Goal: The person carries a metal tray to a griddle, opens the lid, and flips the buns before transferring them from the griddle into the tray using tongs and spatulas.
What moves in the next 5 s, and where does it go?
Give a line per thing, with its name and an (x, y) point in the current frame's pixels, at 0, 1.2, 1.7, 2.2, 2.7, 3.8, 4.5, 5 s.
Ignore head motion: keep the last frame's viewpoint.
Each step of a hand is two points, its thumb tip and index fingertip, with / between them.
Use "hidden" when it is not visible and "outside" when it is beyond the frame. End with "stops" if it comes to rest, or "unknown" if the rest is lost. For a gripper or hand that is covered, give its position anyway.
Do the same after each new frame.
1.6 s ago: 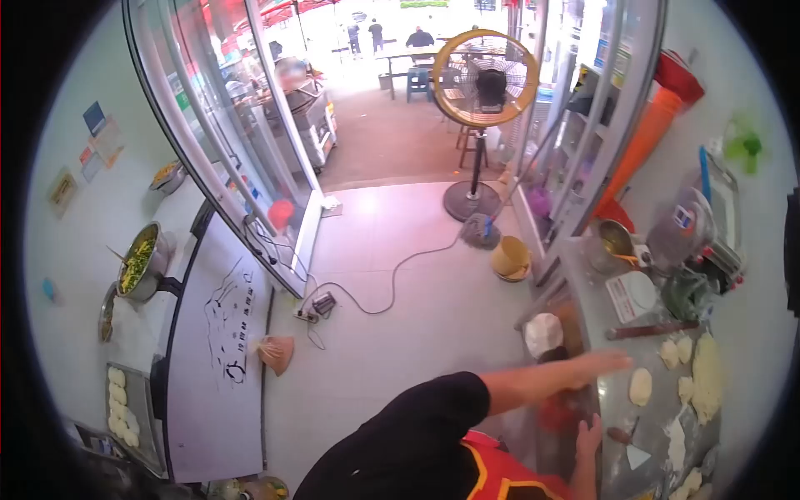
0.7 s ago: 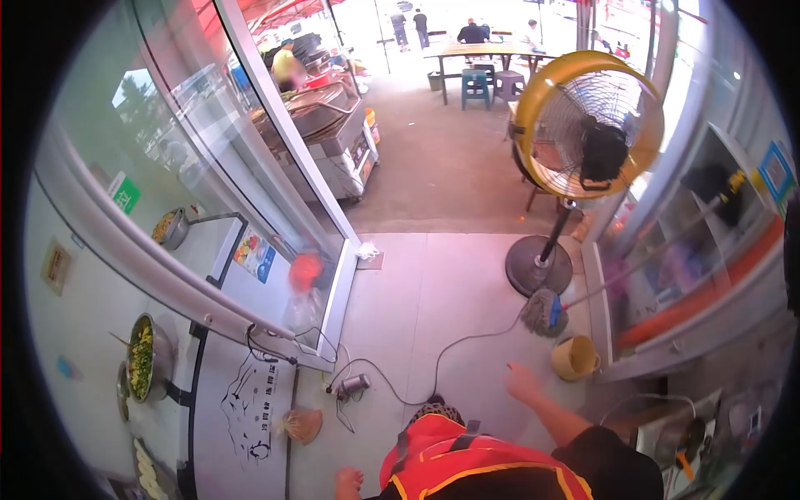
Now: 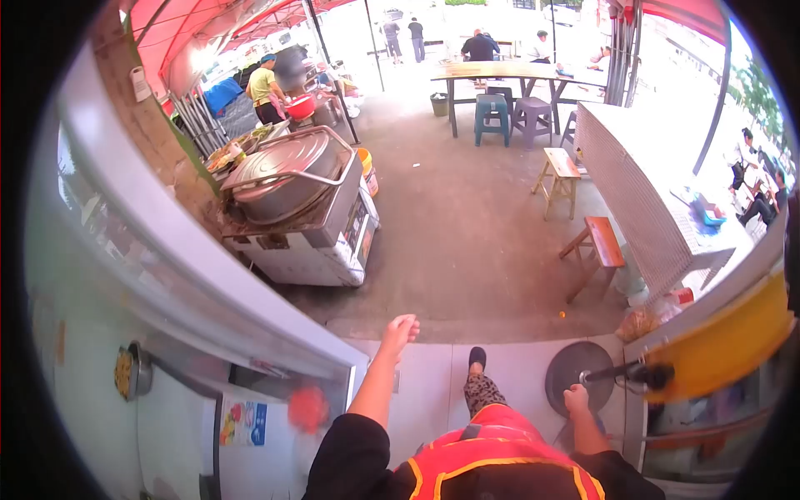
left hand: (410, 321)/(414, 322) (394, 116)/(395, 118) (374, 134)/(375, 135) (377, 82)/(377, 85) (369, 90)/(369, 92) (390, 49)/(390, 51) (394, 41)/(394, 42) (399, 46)/(400, 47)
right hand: (565, 392)/(572, 386) (480, 132)/(481, 134) (412, 76)/(412, 76) (414, 58)/(414, 59) (407, 56)/(407, 56) (408, 44)/(409, 45) (399, 39)/(399, 39) (410, 35)/(410, 35)

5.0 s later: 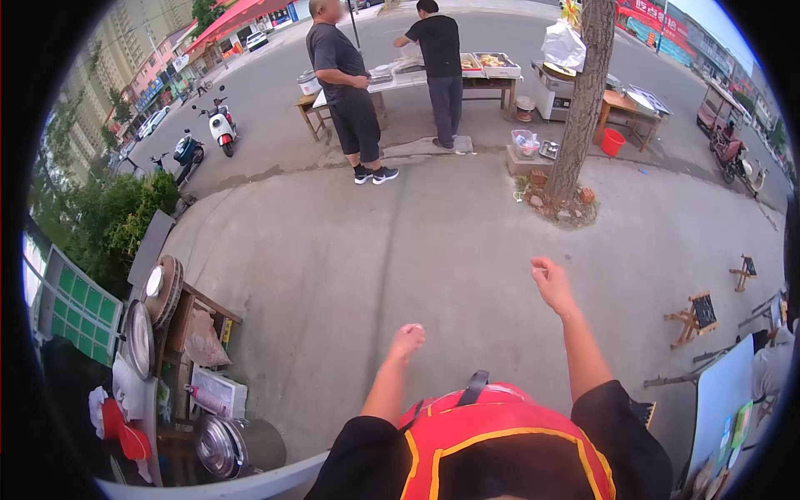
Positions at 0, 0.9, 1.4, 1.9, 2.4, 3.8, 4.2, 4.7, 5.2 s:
white cloth cover: hidden hidden (412, 60) (412, 60) (412, 60) (405, 54) (420, 43) (442, 53) (439, 53)
clear plastic bag of buns: hidden hidden hidden (417, 49) (417, 49) (397, 38) (387, 40) (384, 49) (387, 48)
left hand: (420, 329)/(422, 329) (433, 139)/(432, 144) (419, 143)/(421, 146) (424, 91)/(423, 94) (405, 80)/(401, 83) (389, 33)/(390, 34) (372, 36)/(374, 38) (368, 44)/(370, 46) (374, 45)/(377, 47)
right hand: (535, 271)/(535, 262) (535, 148)/(537, 149) (474, 93)/(474, 93) (444, 68)/(441, 68) (420, 60)/(425, 63) (422, 49)/(420, 46) (434, 31)/(433, 28) (450, 57)/(452, 54) (422, 64)/(422, 66)

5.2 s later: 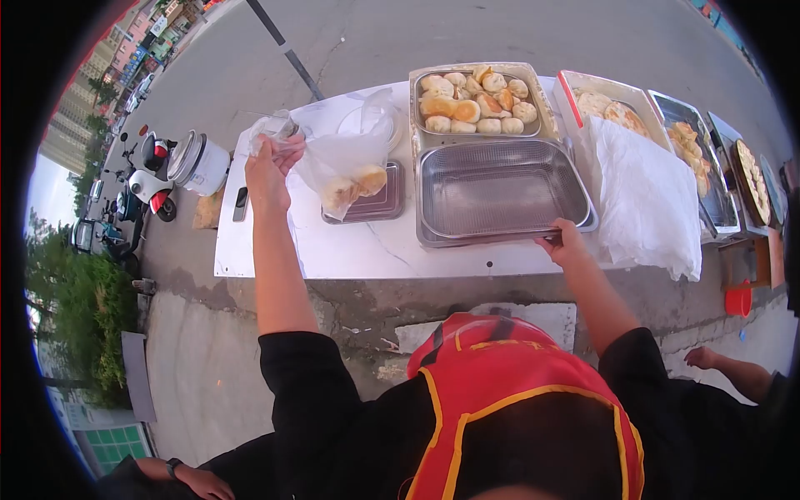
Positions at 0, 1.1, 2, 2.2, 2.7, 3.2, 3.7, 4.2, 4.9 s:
perforated metal tray: (502, 190) (601, 228) (504, 211) (435, 288) outside outside hidden hidden hidden
clear plastic bag of buns: (350, 162) (360, 185) (347, 201) (345, 203) (345, 203) hidden hidden hidden hidden
left hand: (263, 134)/(282, 144) (323, 124)/(332, 140) (362, 254)/(359, 246) (422, 359)/(414, 341) outside outside unknown
right hand: (552, 221)/(548, 222) (647, 306)/(647, 297) (591, 249)/(584, 238) (536, 264)/(523, 253) (449, 476)/(446, 475) outside unknown

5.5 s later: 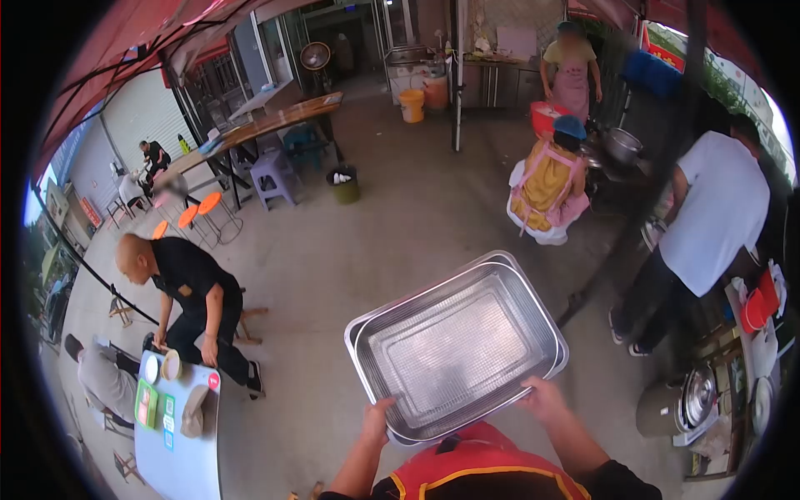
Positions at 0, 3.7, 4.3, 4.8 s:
perforated metal tray: (455, 346) (382, 56) (372, 61) (364, 69)
left hand: (391, 401)/(395, 397) (367, 60)/(367, 64) (357, 66)/(358, 68) (352, 68)/(353, 69)
right hand: (526, 380)/(519, 374) (385, 53)/(385, 55) stops

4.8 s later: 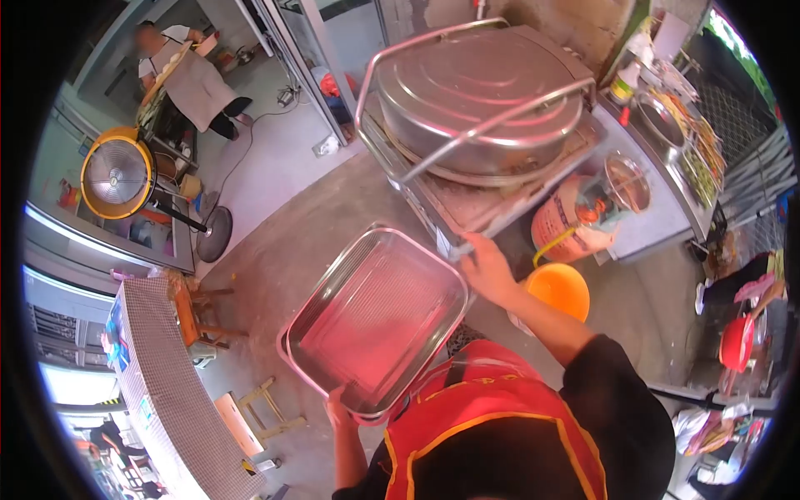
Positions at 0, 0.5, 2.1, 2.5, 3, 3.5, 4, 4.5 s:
perforated metal tray: (375, 322) (342, 294) (356, 159) (344, 154) (328, 141) (299, 146) (302, 157) (316, 162)
round griddle lid: (481, 97) (476, 92) (578, 38) (585, 36) stops
metal tongs: (624, 185) (624, 185) (624, 185) (624, 176) (552, 152) (515, 118) (537, 128) (505, 145)
left hand: (342, 390)/(345, 385) (325, 368)/(335, 362) (334, 222)/(343, 219) (324, 221)/(329, 219) (300, 197)/(307, 195) (267, 198)/(277, 196) (277, 215)/(287, 212) (283, 219)/(292, 215)
right hand: (463, 258)/(466, 236) (393, 176)/(396, 172) (643, 18)/(649, 9) (617, 175)/(630, 180) (560, 148)/(558, 156) (515, 131)/(517, 131) (559, 138)/(560, 125) (517, 152)/(517, 157)

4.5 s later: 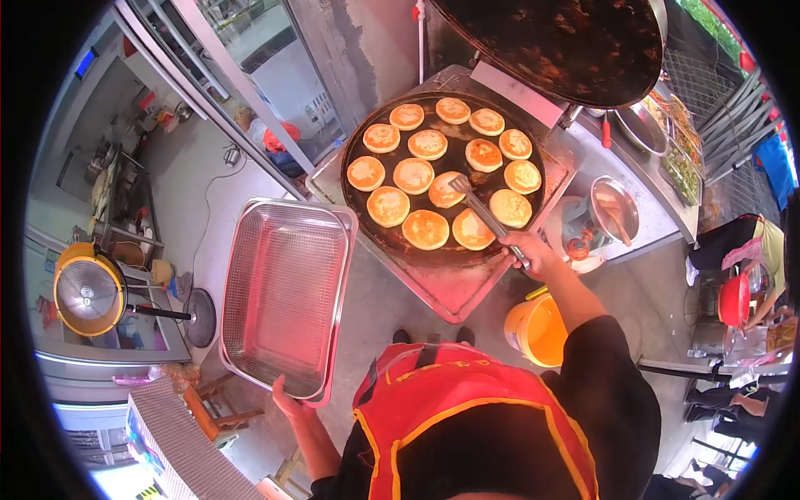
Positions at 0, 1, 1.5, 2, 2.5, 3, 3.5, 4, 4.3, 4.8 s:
perforated metal tray: (288, 300) (280, 305) (263, 287) (258, 296) (239, 268) (232, 208) (244, 161) (262, 128) (262, 129) (268, 133)
metal tongs: (488, 217) (454, 227) (439, 219) (428, 274) (379, 255) (348, 178) (400, 160) (357, 165) (362, 178) (412, 189)
round golden bun: (448, 189) (469, 181) (469, 181) (469, 181) (469, 181) (469, 181) (469, 181) (469, 181) (469, 181) (456, 173)
round golden bun: (414, 175) (414, 175) (430, 180) stops
round golden bun: (428, 144) (428, 144) (428, 144) (428, 144) (428, 144) (428, 144) (431, 141) (404, 129) stops
left hand: (281, 378)/(285, 364) (273, 379)/(279, 366) (250, 356)/(258, 346) (238, 360)/(245, 349) (213, 324)/(223, 317) (191, 250)/(201, 246) (198, 198)/(208, 196) (216, 148)/(228, 149) (215, 148)/(227, 149) (217, 156)/(229, 157)
right hand: (505, 238)/(506, 242) (464, 247)/(464, 250) (455, 265)/(466, 238) (432, 321)/(446, 310) (379, 291)/(390, 292) (352, 194)/(351, 200) (387, 204)/(406, 194) (332, 198)/(350, 198) (342, 199)/(356, 203) (384, 215)/(398, 222)

